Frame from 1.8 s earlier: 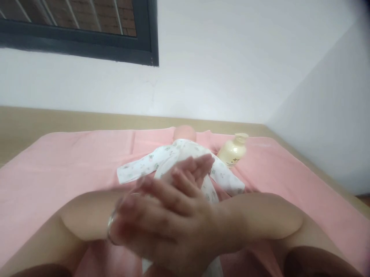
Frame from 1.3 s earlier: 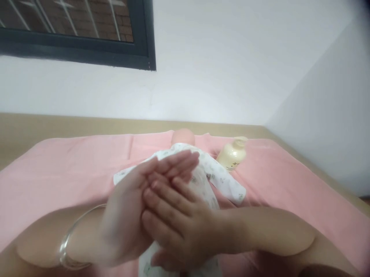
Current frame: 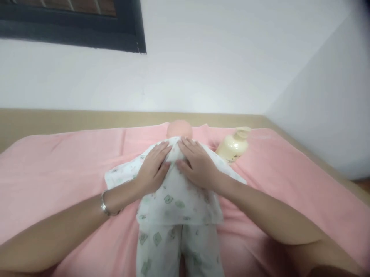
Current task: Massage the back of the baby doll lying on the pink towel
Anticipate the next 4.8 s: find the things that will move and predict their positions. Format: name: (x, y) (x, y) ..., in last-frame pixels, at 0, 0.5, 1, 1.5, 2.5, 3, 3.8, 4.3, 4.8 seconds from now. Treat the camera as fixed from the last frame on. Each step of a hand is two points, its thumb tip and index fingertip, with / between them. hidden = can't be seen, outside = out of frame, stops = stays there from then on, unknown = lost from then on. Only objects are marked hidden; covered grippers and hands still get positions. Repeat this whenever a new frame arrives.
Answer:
left hand: (168, 162)/(173, 147) (169, 161)/(173, 146) (170, 152)/(169, 142) (171, 150)/(172, 142) (171, 152)/(170, 142) (171, 155)/(169, 142) (172, 158)/(172, 146) (171, 160)/(173, 146) (172, 167)/(175, 150)
right hand: (178, 160)/(177, 143) (178, 160)/(176, 143) (177, 161)/(180, 143) (180, 162)/(185, 147) (182, 157)/(181, 143) (181, 156)/(179, 142) (181, 161)/(184, 150) (181, 163)/(185, 149) (182, 157)/(184, 140)

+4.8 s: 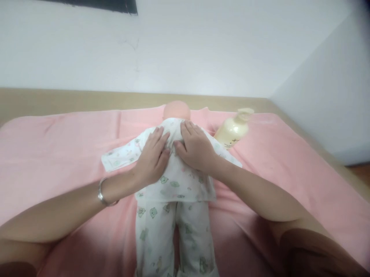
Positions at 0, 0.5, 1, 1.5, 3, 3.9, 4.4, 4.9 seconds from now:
left hand: (167, 151)/(171, 134) (166, 146)/(165, 128) (167, 154)/(169, 133) (169, 152)/(170, 132) (169, 142)/(166, 127) (164, 138)/(165, 125) (166, 136)/(167, 127) (165, 141)/(165, 128)
right hand: (177, 141)/(181, 124) (173, 151)/(175, 135) (172, 146)/(173, 129) (174, 139)/(180, 121) (171, 143)/(167, 129) (168, 156)/(168, 135) (173, 149)/(178, 131) (178, 131)/(180, 115)

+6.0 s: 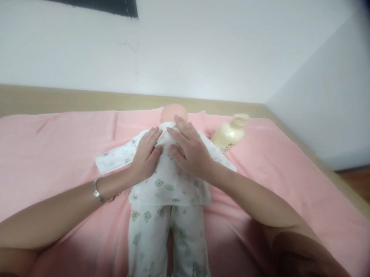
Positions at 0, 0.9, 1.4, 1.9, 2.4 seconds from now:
left hand: (161, 144)/(163, 130) (170, 157)/(171, 132) (205, 86)/(222, 96) (201, 102)/(223, 109) (15, 118)/(122, 33)
right hand: (172, 145)/(164, 131) (240, 91)/(233, 87) (228, 93)/(228, 85) (223, 104)/(221, 115) (225, 107)/(225, 107)

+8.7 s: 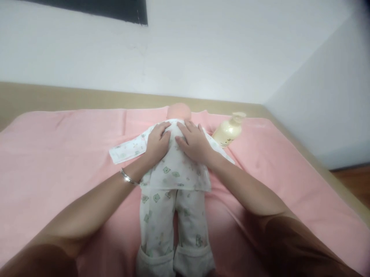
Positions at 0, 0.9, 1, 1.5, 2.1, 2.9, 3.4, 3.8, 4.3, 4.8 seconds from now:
left hand: (168, 132)/(172, 124) (166, 128)/(173, 125) (166, 128)/(172, 125) (164, 127)/(169, 123) (167, 131)/(171, 126) (168, 132)/(168, 124) (174, 138)/(177, 140) (173, 133)/(173, 126) (173, 137)/(174, 141) (171, 130)/(172, 133)
right hand: (177, 136)/(177, 124) (178, 141)/(179, 127) (177, 142)/(177, 128) (170, 151)/(162, 140) (174, 152)/(173, 137) (177, 146)/(178, 133) (180, 138)/(186, 129) (179, 139)/(182, 125) (179, 138)/(181, 123) (179, 143)/(178, 131)

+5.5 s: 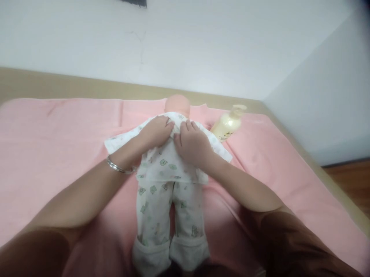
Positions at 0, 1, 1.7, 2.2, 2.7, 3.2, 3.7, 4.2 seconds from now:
left hand: (171, 122)/(170, 130) (171, 130)/(171, 129) (175, 130)/(170, 129) (172, 123)/(171, 127) (172, 123)/(171, 123) (175, 126)/(174, 121) (173, 133)/(174, 131) (170, 123)/(169, 129)
right hand: (177, 133)/(181, 125) (180, 127)/(181, 120) (181, 124)/(182, 124) (177, 131)/(178, 122) (184, 122)/(182, 118) (181, 127)/(180, 120) (178, 127)/(179, 122) (176, 133)/(178, 124)

